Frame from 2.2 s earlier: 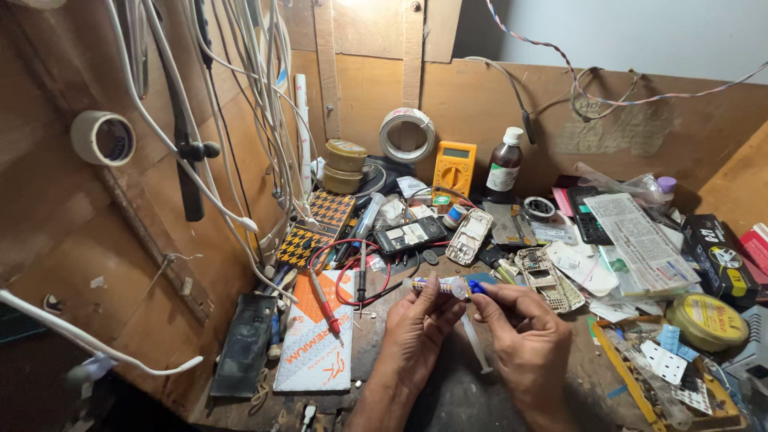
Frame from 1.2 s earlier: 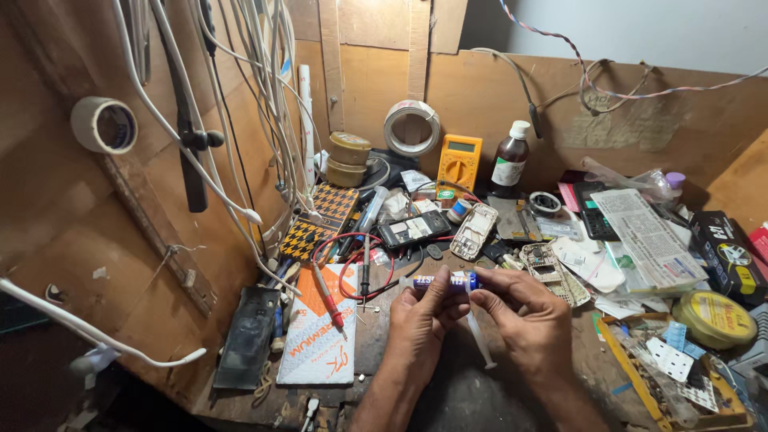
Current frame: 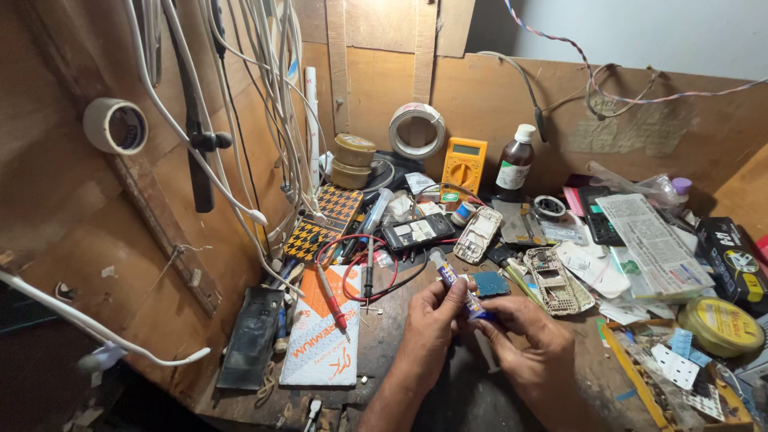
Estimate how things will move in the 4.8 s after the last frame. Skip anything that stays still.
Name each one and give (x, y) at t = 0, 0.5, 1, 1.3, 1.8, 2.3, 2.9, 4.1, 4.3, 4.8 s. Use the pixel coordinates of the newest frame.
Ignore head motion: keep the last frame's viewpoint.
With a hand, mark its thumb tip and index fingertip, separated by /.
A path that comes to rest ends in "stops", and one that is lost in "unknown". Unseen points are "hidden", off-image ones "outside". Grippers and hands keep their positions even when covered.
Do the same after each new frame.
blue-labelled flux paste syringe barrel: (458, 288) (480, 288) (482, 292) (458, 285) (440, 278) (439, 274) (445, 264) (447, 265) stops
blue syringe end cap: (488, 318) hidden hidden hidden (513, 295) (471, 287) (474, 268) (477, 271) (477, 275) (478, 277)
left hand: (459, 281)/(474, 288) (479, 301)/(479, 280) (473, 309)/(479, 281) (463, 296)/(464, 283) (429, 267)/(441, 277) (429, 261)/(447, 274) (443, 253)/(454, 262) (447, 258)/(460, 266) (449, 258)/(462, 265) (454, 263)/(463, 267)
right hand: (483, 324)/(487, 305) (519, 280)/(511, 273) (501, 287)/(515, 291) (524, 269)/(511, 285) (502, 298)/(496, 285) (477, 278)/(478, 266) (480, 266)/(474, 256) (483, 272)/(479, 253) (482, 277)/(474, 262) (480, 278)/(472, 267)

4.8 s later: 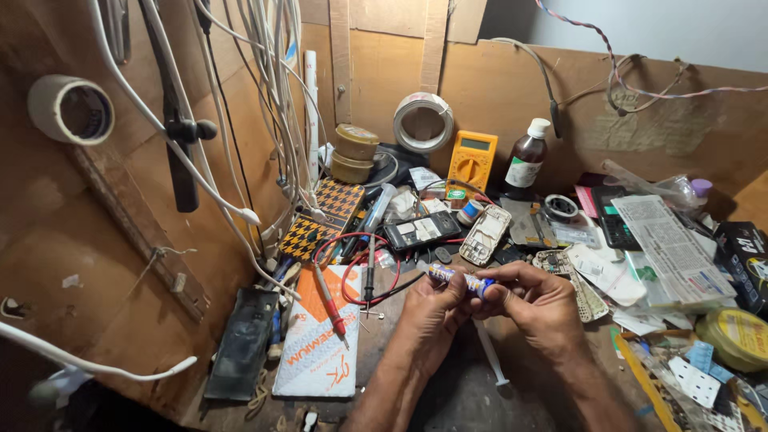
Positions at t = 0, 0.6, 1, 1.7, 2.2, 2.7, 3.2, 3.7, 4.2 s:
blue-labelled flux paste syringe barrel: (455, 278) (459, 284) (462, 282) (452, 274) (452, 276) (506, 288) (493, 295) stops
blue syringe end cap: (486, 288) (491, 299) (491, 294) (489, 268) (490, 271) (540, 272) (508, 278) (500, 276) (501, 279)
left hand: (460, 272)/(470, 277) (465, 282)/(469, 280) (465, 277)/(472, 277) (459, 264)/(467, 270) (463, 270)/(464, 273) (509, 308)/(490, 265) (505, 306)/(506, 302) (494, 300)/(501, 305) (493, 301)/(502, 308)
right hand: (488, 289)/(480, 276) (494, 301)/(488, 290) (494, 291)/(485, 283) (491, 287)/(498, 262) (486, 285)/(495, 269) (539, 284)/(545, 267) (516, 294)/(515, 275) (509, 290)/(504, 275) (521, 298)/(506, 279)

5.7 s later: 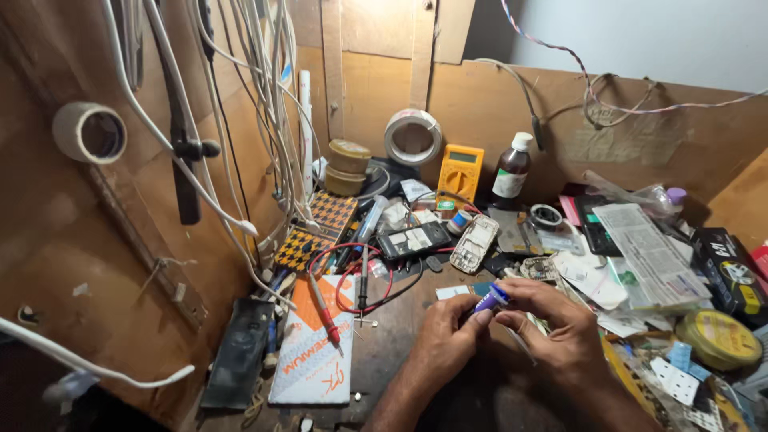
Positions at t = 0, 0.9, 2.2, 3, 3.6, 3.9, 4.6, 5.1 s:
blue-labelled flux paste syringe barrel: (484, 305) (472, 294) (476, 301) (486, 302) (480, 306) (479, 306) (484, 300) (485, 309)
blue syringe end cap: (498, 294) (525, 295) (518, 292) (506, 287) (497, 291) (495, 293) (490, 283) (504, 298)
left hand: (490, 311)/(492, 315) (484, 301)/(480, 288) (496, 307)/(498, 290) (494, 306)/(496, 300) (492, 310)/(497, 309) (482, 312)/(495, 304) (489, 298)/(508, 300) (502, 316)/(500, 299)
right hand: (505, 316)/(505, 289) (539, 298)/(526, 286) (532, 304)/(527, 287) (518, 296)/(517, 279) (512, 311)/(509, 288) (514, 319)/(504, 291) (527, 322)/(535, 292) (506, 314)/(512, 288)

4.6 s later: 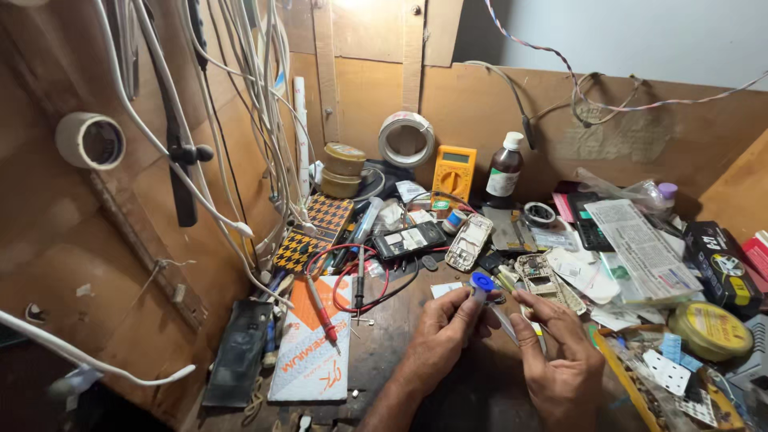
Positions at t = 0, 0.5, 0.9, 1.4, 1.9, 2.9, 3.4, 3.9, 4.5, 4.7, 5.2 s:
blue-labelled flux paste syringe barrel: (475, 299) (475, 307) (477, 308) (476, 304) (474, 301) (470, 304) (467, 306) (465, 305) (465, 301) (464, 303) (453, 293)
blue syringe end cap: (481, 282) (494, 296) (501, 296) (497, 294) (493, 290) (489, 294) (485, 293) (483, 291) (485, 288) (482, 291) (469, 276)
left hand: (480, 296)/(499, 298) (492, 314)/(491, 298) (488, 316)/(489, 293) (484, 311)/(481, 287) (476, 308)/(476, 283) (477, 310)/(472, 288) (476, 309)/(473, 293) (474, 311)/(470, 291) (473, 306)/(472, 285) (473, 311)/(474, 289) (462, 297)/(459, 279)
right hand: (516, 319)/(523, 290) (496, 311)/(501, 287) (495, 308)/(508, 280) (495, 310)/(505, 290) (487, 314)/(499, 288) (494, 310)/(496, 290) (492, 306)/(494, 294) (486, 307)/(495, 285) (483, 315)/(502, 286) (482, 314)/(494, 285) (536, 304)/(539, 299)

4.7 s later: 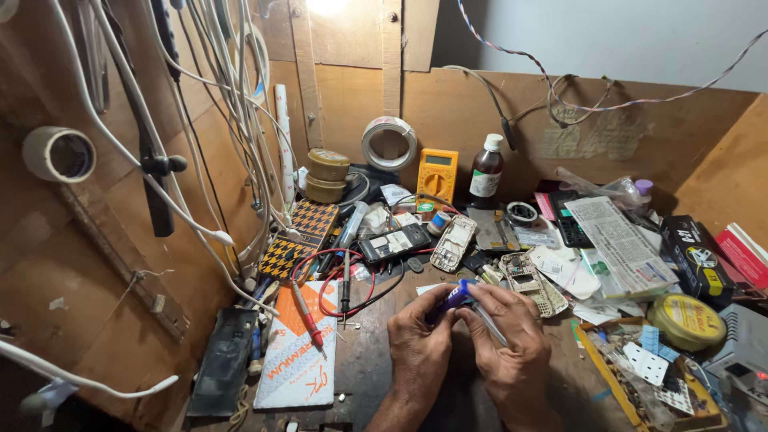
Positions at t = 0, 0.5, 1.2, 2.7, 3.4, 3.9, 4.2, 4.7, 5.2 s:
blue-labelled flux paste syringe barrel: (446, 302) (436, 292) (407, 289) (326, 230) stops
blue syringe end cap: (464, 290) (452, 275) (408, 271) (343, 217) stops
clear plastic syringe plunger: (491, 326) (491, 326) (471, 319) (321, 250) stops
purple-handled soldering iron: hidden hidden hidden outside outside (720, 350) (564, 311) (541, 305) (549, 319)
left hand: (457, 310)/(457, 288) (445, 297)/(442, 279) (420, 296)/(415, 287) (685, 360)/(662, 278) (645, 364)/(640, 324) (676, 343)/(681, 365) (560, 300)/(567, 317) (532, 290)/(542, 303) (449, 303)/(447, 263)
right hand: (464, 312)/(475, 283) (518, 302)/(521, 296) (474, 324)/(496, 297) outside outside (750, 425)/outside (611, 377)/(629, 368) (542, 320)/(549, 295) (542, 309)/(547, 306)

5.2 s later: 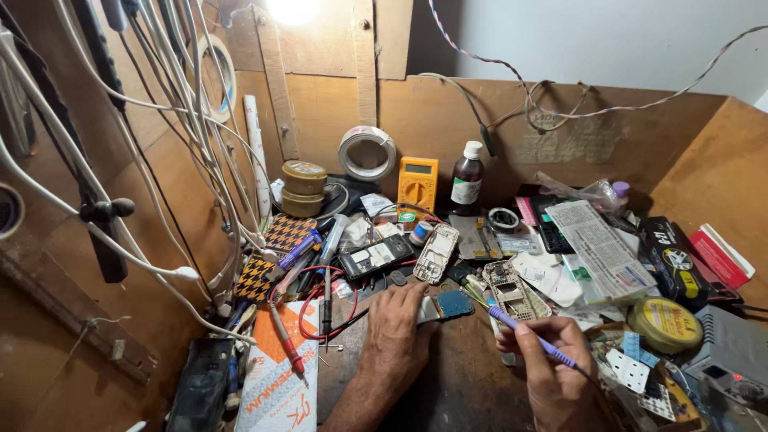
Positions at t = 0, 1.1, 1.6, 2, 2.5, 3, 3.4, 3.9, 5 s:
purple-handled soldering iron: (530, 335) (501, 342) (504, 350) (511, 348) (511, 349) (493, 337) (495, 339) (493, 340) (557, 315)
left hand: (428, 323)/(424, 282) (423, 320)/(410, 280) (423, 319)/(409, 279) (422, 322)/(408, 283) (420, 320)/(409, 281) (420, 321)/(409, 283) stops
right hand: (523, 325)/(528, 320) (479, 336)/(480, 322) (485, 345)/(484, 332) (493, 340)/(491, 326) (489, 342)/(490, 333) (474, 334)/(473, 319) (476, 333)/(475, 319) (473, 336)/(471, 322) (543, 301)/(529, 298)

